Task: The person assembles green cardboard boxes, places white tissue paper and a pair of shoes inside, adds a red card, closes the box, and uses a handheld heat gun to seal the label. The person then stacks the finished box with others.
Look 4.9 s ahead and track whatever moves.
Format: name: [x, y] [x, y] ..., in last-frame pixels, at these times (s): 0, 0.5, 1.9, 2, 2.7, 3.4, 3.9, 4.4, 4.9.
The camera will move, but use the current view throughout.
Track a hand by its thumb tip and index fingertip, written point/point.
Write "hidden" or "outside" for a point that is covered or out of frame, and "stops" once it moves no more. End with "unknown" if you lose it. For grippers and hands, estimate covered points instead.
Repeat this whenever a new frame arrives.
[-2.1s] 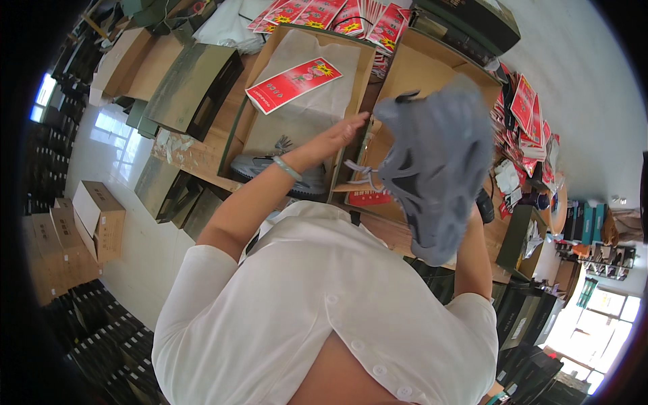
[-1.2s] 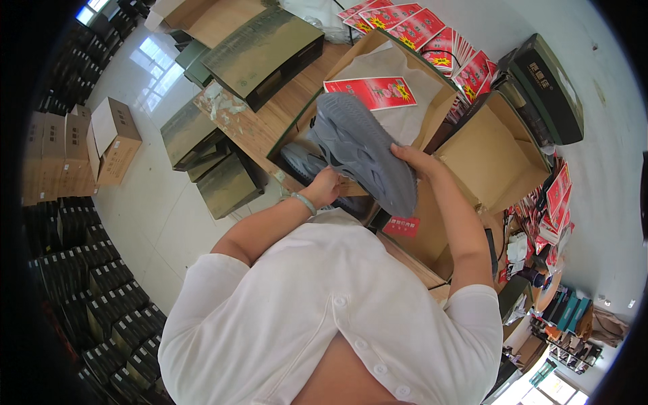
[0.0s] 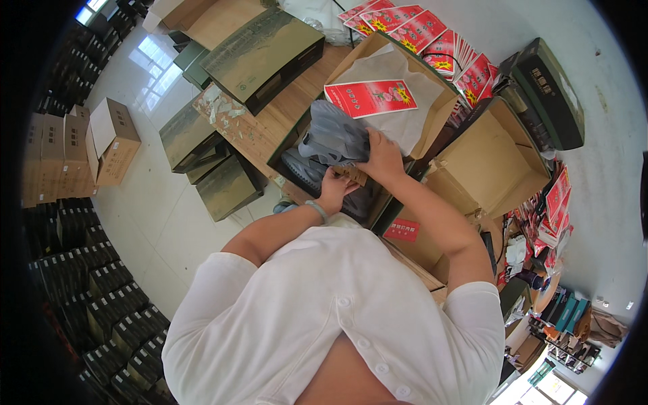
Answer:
long red flyer with roses: [371, 98] [371, 98] [371, 98] [371, 98] [371, 98] [371, 98] [371, 106] [338, 161] [345, 164]
white tissue paper sheet: [392, 91] [392, 91] [392, 91] [392, 91] [392, 91] [392, 91] [392, 91] [392, 91] [380, 100]
left hand: [348, 174]/[346, 168] [358, 164]/[360, 160] [344, 182]/[345, 171] [345, 181]/[344, 170] [345, 173]/[338, 170] [336, 161]/[339, 156] [314, 138]/[320, 137] [292, 137]/[295, 134] [311, 142]/[306, 121]
right hand: [356, 164]/[368, 127] [362, 160]/[373, 123] [395, 160]/[404, 147] [405, 173]/[414, 161] [415, 230]/[420, 223] [377, 138]/[384, 132] [364, 126]/[358, 115] [385, 176]/[382, 165] [411, 111]/[414, 102]

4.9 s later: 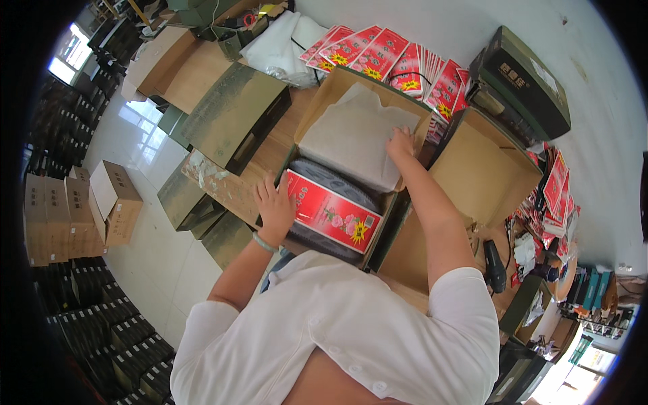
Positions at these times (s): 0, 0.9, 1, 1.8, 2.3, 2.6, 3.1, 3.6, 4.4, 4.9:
white tissue paper sheet: [356, 137] [317, 215] [319, 226] [321, 229] [323, 214] [321, 213] [321, 213] [321, 213] hidden hidden
green shoebox: [344, 170] [344, 170] [344, 170] [344, 170] [344, 170] [344, 170] [341, 176] [337, 165] [327, 190] [315, 158]
left hand: [293, 195]/[285, 176] [281, 203]/[283, 192] [273, 215]/[268, 196] [282, 234]/[284, 224] [291, 244]/[283, 233] [285, 250]/[281, 234] [268, 216]/[264, 206] [254, 204]/[261, 203] [274, 179]/[269, 174] [260, 159]/[266, 165]
right hand: [389, 141]/[392, 130] [317, 273]/[313, 266] [341, 273]/[340, 267] [328, 265]/[332, 252] [326, 256]/[337, 260] [326, 257]/[340, 260] [404, 169]/[412, 171] [398, 178]/[401, 162] [364, 222]/[380, 223] [288, 223]/[315, 191]

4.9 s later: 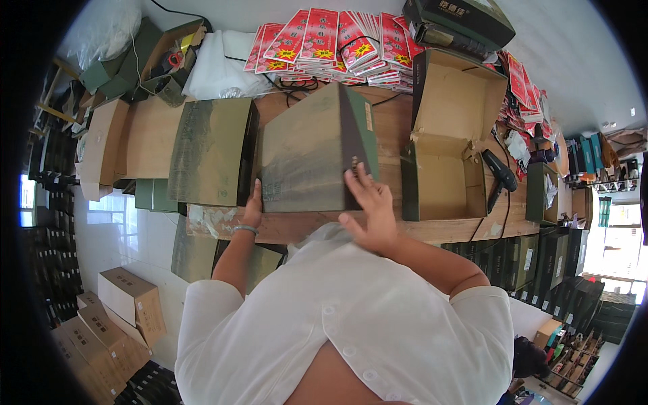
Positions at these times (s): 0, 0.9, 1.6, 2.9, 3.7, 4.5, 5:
green shoebox: [314, 152] [264, 157] stops
green shoebox with white shipping label: [451, 139] [451, 139] [446, 141] [439, 138] [436, 142] [437, 142] [436, 175]
strip of clear tape: hidden [386, 142] [386, 142] [417, 165] [447, 191] [447, 191] hidden
left hand: [255, 182]/[261, 184] [383, 161]/[372, 160] [406, 153]/[394, 150] [425, 166]/[420, 168] [415, 188]/[410, 171] [397, 196]/[386, 201] [409, 186]/[390, 182]
right hand: [339, 217]/[348, 177] [445, 180]/[447, 169] [471, 169]/[471, 160] [472, 177]/[471, 168] [481, 157]/[482, 151] [481, 133]/[480, 129] [477, 193]/[475, 188]

